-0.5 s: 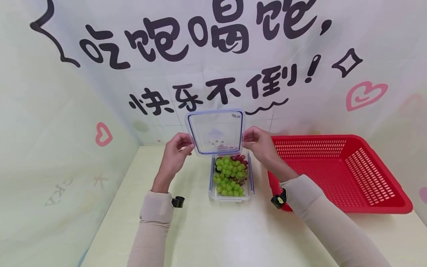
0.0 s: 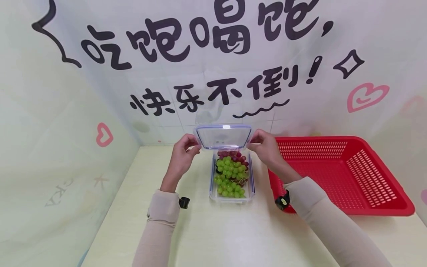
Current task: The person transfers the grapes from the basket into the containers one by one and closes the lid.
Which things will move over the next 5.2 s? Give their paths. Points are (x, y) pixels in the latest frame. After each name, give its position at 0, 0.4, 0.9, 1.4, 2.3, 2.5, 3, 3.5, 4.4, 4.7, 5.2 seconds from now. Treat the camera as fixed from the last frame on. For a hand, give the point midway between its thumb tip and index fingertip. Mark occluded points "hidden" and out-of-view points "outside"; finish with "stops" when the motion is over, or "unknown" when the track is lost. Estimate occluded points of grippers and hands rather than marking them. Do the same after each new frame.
clear plastic lid with blue trim: (223, 137) (229, 142) (231, 146) (230, 149) (229, 149) (229, 149) (231, 156) (231, 161) (230, 164) stops
left hand: (194, 144) (199, 146) (204, 146) (202, 148) (202, 149) (202, 150) (206, 152) (206, 151) (210, 151) stops
right hand: (242, 143) (245, 145) (248, 146) (248, 147) (243, 148) (241, 148) (239, 149) (239, 153) stops

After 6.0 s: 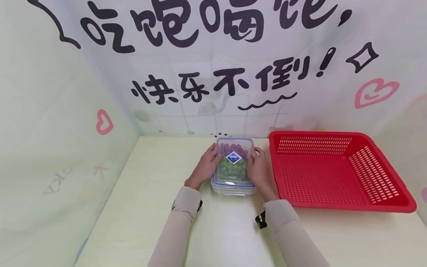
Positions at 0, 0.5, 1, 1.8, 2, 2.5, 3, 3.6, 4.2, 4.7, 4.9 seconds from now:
left hand: (213, 148) (214, 148) (214, 149) (214, 150) (214, 149) (207, 151) (213, 157) stops
right hand: (244, 151) (245, 151) (245, 152) (245, 153) (246, 153) (251, 156) (252, 156) (248, 156) stops

